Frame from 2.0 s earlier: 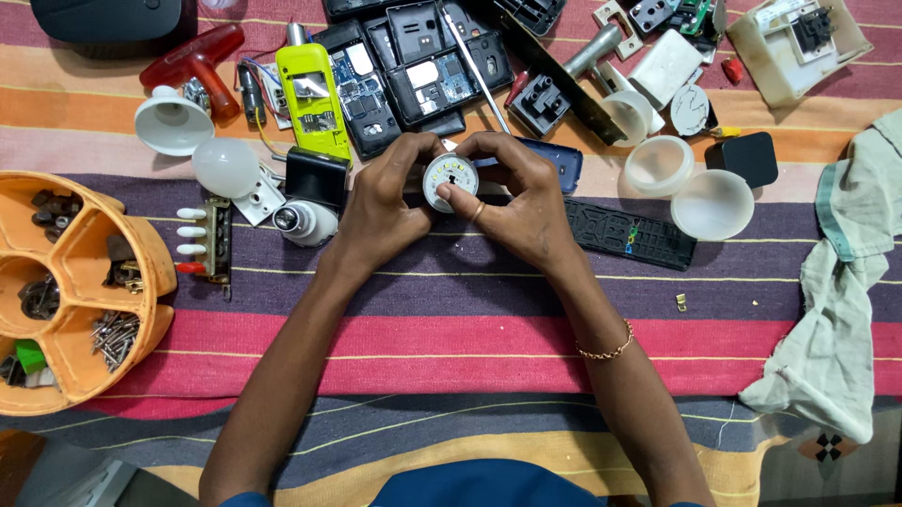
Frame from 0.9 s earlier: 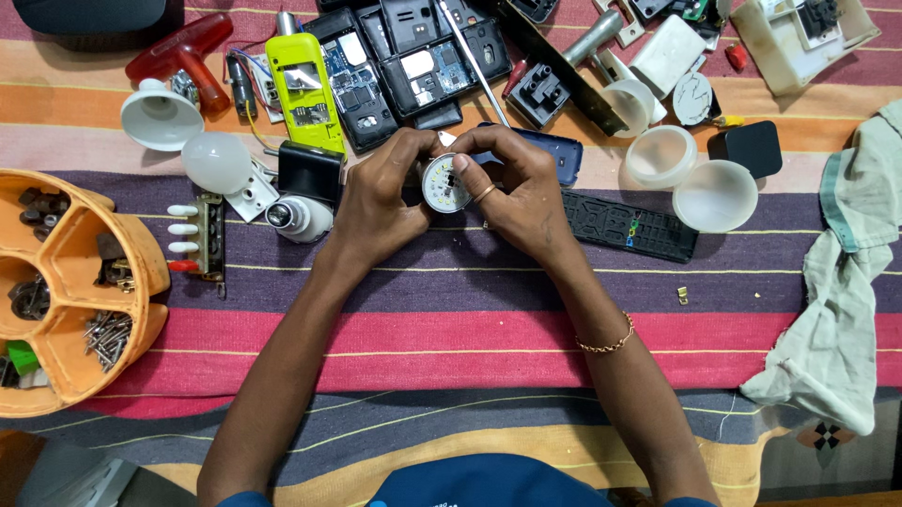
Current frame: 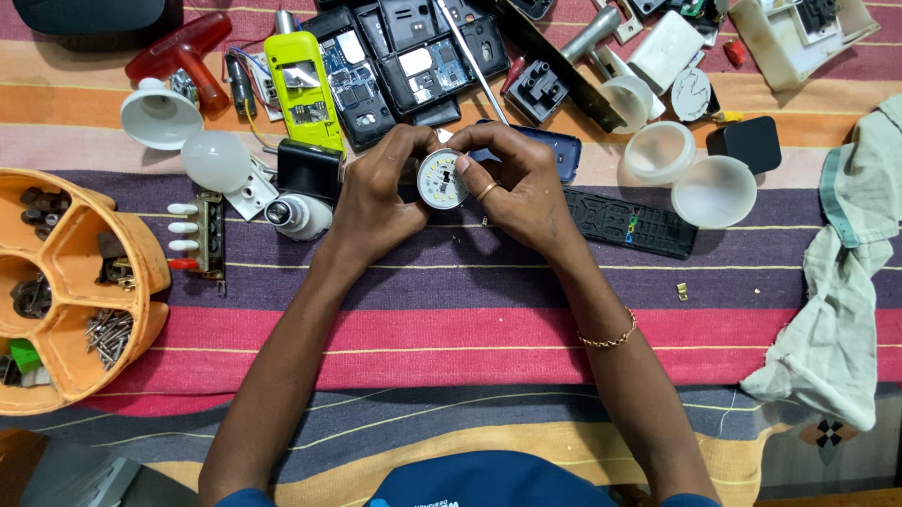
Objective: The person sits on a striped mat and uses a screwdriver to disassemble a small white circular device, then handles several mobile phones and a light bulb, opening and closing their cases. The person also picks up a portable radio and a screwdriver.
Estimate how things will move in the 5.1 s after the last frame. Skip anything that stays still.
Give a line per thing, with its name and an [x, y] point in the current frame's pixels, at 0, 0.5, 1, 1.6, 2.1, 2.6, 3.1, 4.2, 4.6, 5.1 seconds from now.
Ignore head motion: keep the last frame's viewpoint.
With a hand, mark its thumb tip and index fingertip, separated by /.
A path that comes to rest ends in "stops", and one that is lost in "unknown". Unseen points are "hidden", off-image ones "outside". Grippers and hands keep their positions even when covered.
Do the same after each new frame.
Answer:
white LED bulb without dome: [444, 179] [442, 179] [444, 180] [440, 175] [423, 198] [431, 217] [429, 222] [428, 224] [420, 215] [415, 217]
long metal screwdriver: [478, 70] [478, 70] [478, 70] [480, 80] [513, 203] [493, 290] [489, 296] [485, 301] [482, 295] [487, 302]
left hand: [444, 189]/[434, 140] [446, 188]/[434, 140] [444, 185]/[434, 141] [444, 191]/[435, 141] [434, 213]/[428, 167] [442, 238]/[434, 206] [441, 235]/[435, 209] [452, 249]/[418, 205] [458, 254]/[424, 199] [451, 262]/[421, 208]
right hand: [459, 164]/[452, 145] [457, 165]/[452, 144] [446, 164]/[448, 146] [488, 146]/[510, 118] [529, 245]/[529, 224] [498, 320]/[490, 305] [494, 321]/[490, 300] [479, 317]/[468, 326] [483, 305]/[463, 317] [487, 317]/[473, 305]

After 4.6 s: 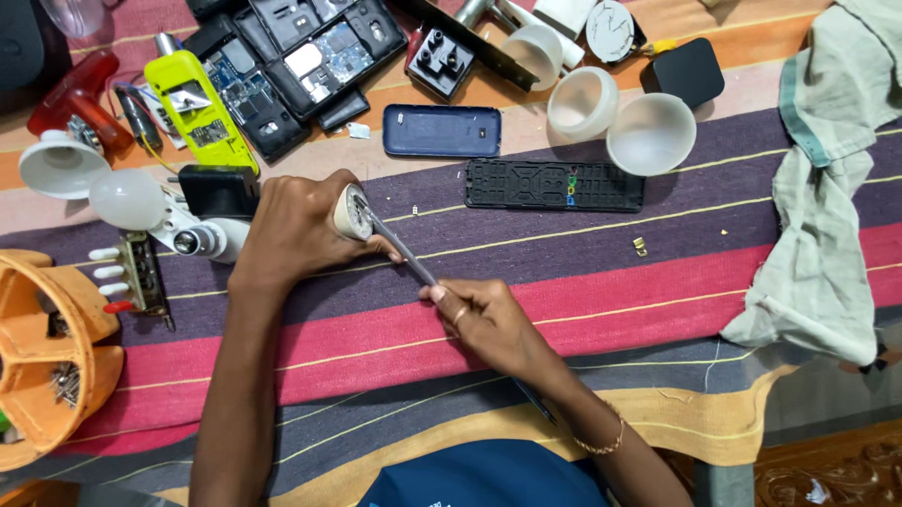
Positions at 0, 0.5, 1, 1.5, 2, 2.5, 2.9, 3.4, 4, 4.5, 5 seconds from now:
white LED bulb without dome: [354, 213] [349, 215] [352, 219] [364, 218] [357, 221] [359, 212] [363, 201] [361, 166] [366, 189] [361, 191] [362, 202]
long metal screwdriver: [431, 284] [437, 291] [435, 290] [438, 287] [435, 293] [465, 279] [466, 272] [467, 253] [433, 262] stops
left hand: [400, 246]/[357, 195] [396, 255]/[357, 204] [397, 257]/[353, 198] [399, 244]/[359, 197] [398, 262]/[362, 203] [397, 245]/[376, 195] [413, 219]/[387, 178] [380, 177]/[353, 130] [382, 193]/[372, 164] [370, 209]/[361, 177] [362, 216]/[350, 189]
right hand: [436, 295]/[421, 309] [442, 306]/[430, 295] [441, 306]/[427, 302] [442, 297]/[426, 305] [437, 306]/[424, 303] [469, 282]/[445, 287] [470, 271]/[447, 278] [478, 257]/[456, 260] [445, 275]/[443, 258] [445, 278]/[440, 267] [450, 286]/[442, 280]

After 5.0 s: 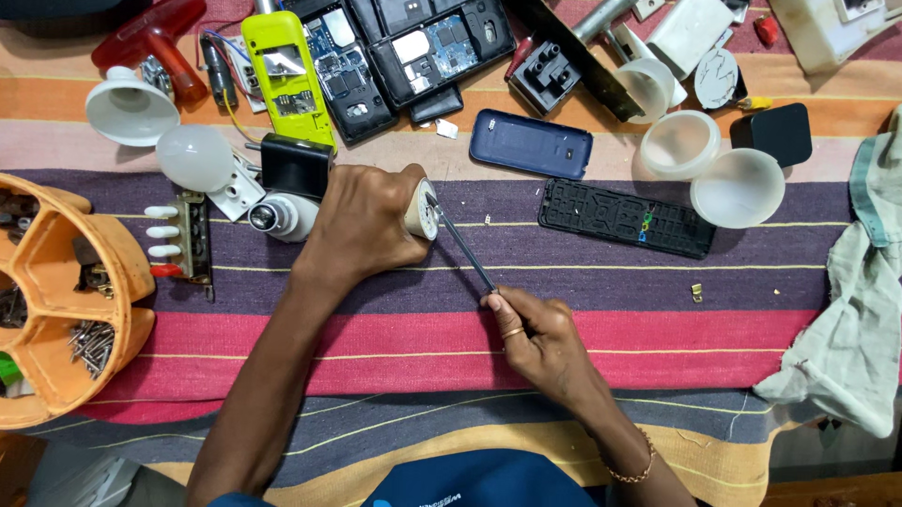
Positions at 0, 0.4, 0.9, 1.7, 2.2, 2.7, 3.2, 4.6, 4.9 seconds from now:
white LED bulb without dome: [421, 210] [418, 203] [417, 197] [444, 203] [437, 203] [442, 205] [446, 204] stops
long metal screwdriver: [490, 287] [489, 293] [535, 232] [512, 66] stops
left hand: [418, 224]/[413, 196] [412, 221]/[401, 194] [443, 203]/[417, 185] [431, 170]/[462, 193] [405, 169]/[447, 205] [415, 183]/[457, 195] [415, 178]/[457, 163] [419, 178]/[472, 180] [423, 173]/[469, 186]
right hand: [493, 307]/[484, 300] [484, 314]/[483, 317] [526, 251]/[521, 241] [475, 194]/[477, 171] [489, 224]/[451, 194] [480, 205]/[468, 184] [469, 199]/[463, 171] [453, 206]/[462, 170] [474, 169]/[467, 164]

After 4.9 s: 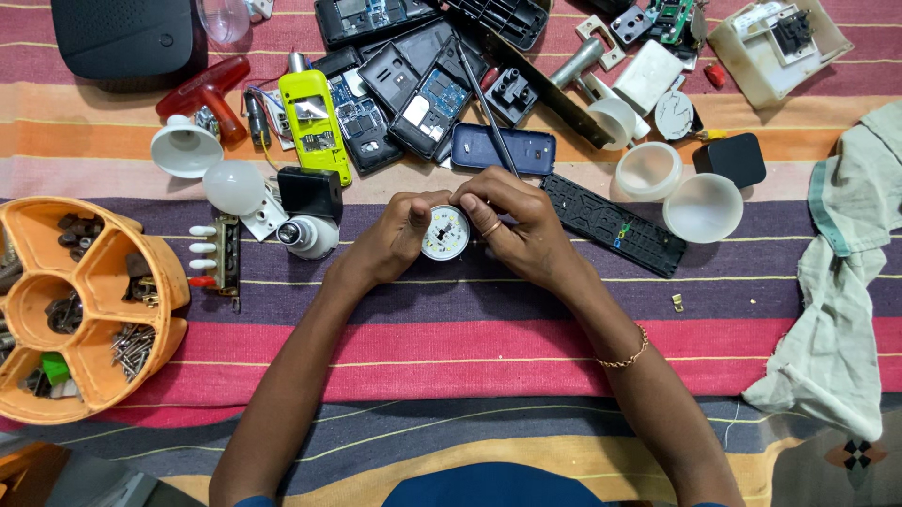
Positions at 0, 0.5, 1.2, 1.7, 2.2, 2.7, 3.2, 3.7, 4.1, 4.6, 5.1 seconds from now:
white LED bulb without dome: [444, 232] [443, 233] [445, 233] [411, 184] hidden hidden hidden hidden [316, 197] stops
long metal screwdriver: [489, 115] [489, 115] [489, 115] [489, 115] [503, 145] [511, 144] [521, 132] [534, 143] [535, 149] [541, 157] [526, 153]
black phone back cover: [399, 68] [399, 68] [399, 68] [399, 68] [399, 68] [399, 68] [399, 68] [399, 68] [408, 64] [336, 79] [554, 146]
left hand: [420, 205]/[462, 220] [418, 207]/[458, 225] [419, 210]/[465, 220] [429, 179]/[415, 173] [365, 150]/[368, 123] [322, 148]/[315, 103] [380, 156]/[357, 129] [325, 165]/[319, 133] [370, 122]/[403, 63] [282, 73]/[298, 54] [493, 169]/[492, 155]
right hand: [464, 204]/[459, 200] [451, 219]/[454, 203] [440, 247]/[452, 203] [478, 192]/[484, 180] [498, 185]/[515, 146] [515, 180]/[520, 154] [534, 163]/[538, 137] [546, 156]/[549, 130] [538, 163]/[543, 141] [542, 164]/[545, 145] [513, 166]/[511, 142]

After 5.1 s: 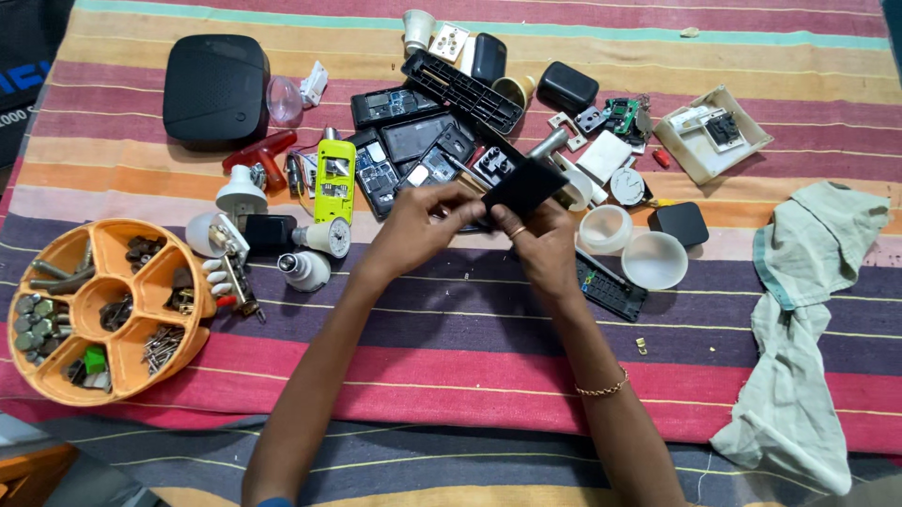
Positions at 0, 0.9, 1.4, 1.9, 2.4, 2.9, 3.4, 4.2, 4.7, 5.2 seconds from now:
black phone with exposed circuit board: [431, 170] [423, 176] [454, 217] [452, 221] [463, 220] [457, 222] [465, 229] [464, 254] [464, 255] [480, 209]
black phone back cover: [523, 190] [526, 185] [484, 208] [473, 217] [505, 217] [520, 240] [469, 230] [469, 250] [468, 252] [482, 201]
left hand: [479, 211]/[480, 202] [425, 173]/[427, 150] [433, 185]/[462, 179] [439, 186]/[467, 185] [433, 183]/[465, 200] [445, 186]/[484, 199] [456, 207]/[486, 209] [479, 238]/[496, 237] [474, 230]/[492, 240] [453, 218]/[457, 193]
right hand: [496, 211]/[496, 195] [502, 207]/[517, 175] [499, 223]/[495, 196] [491, 233]/[489, 217] [521, 220]/[509, 199] [537, 256]/[528, 234] [489, 231]/[501, 194] [502, 211]/[493, 205] [495, 218]/[491, 215] [525, 197]/[522, 182]

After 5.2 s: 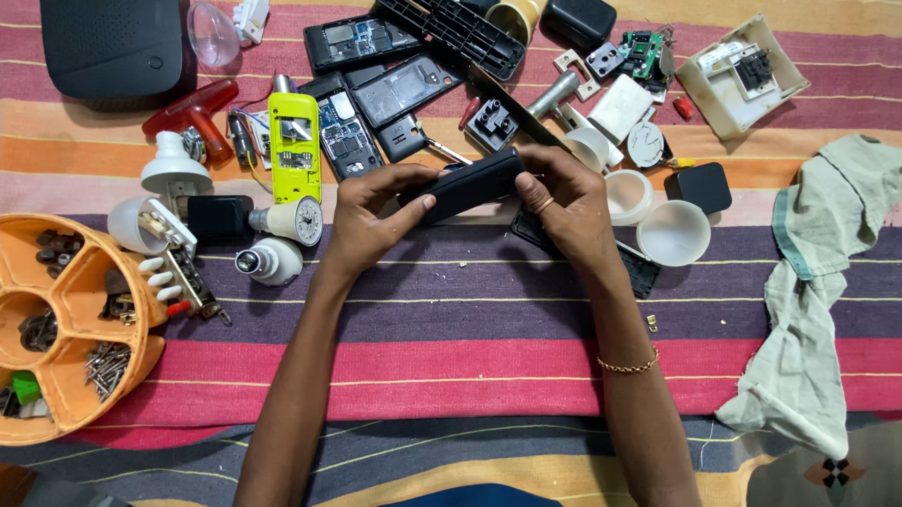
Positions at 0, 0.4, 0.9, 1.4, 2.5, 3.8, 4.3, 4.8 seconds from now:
black phone with exposed circuit board: [465, 193] [467, 207] [459, 203] [463, 198] [443, 194] [441, 206] [426, 219] [435, 212]
black phone back cover: [468, 184] [467, 194] [462, 193] [465, 188] [443, 188] [441, 199] [426, 214] [435, 207]
left hand: [433, 203]/[436, 172] [435, 248]/[438, 198] [437, 235]/[438, 194] [432, 214]/[433, 186] [376, 162]/[405, 180] [409, 211]/[408, 187] [420, 229]/[425, 201] [411, 218]/[416, 191]
right hand: [518, 178]/[514, 157] [516, 182]/[513, 163] [511, 172]/[512, 158] [514, 170]/[513, 153] [498, 200]/[490, 167] [479, 222]/[472, 187] [466, 233]/[453, 202] [461, 238]/[454, 203]

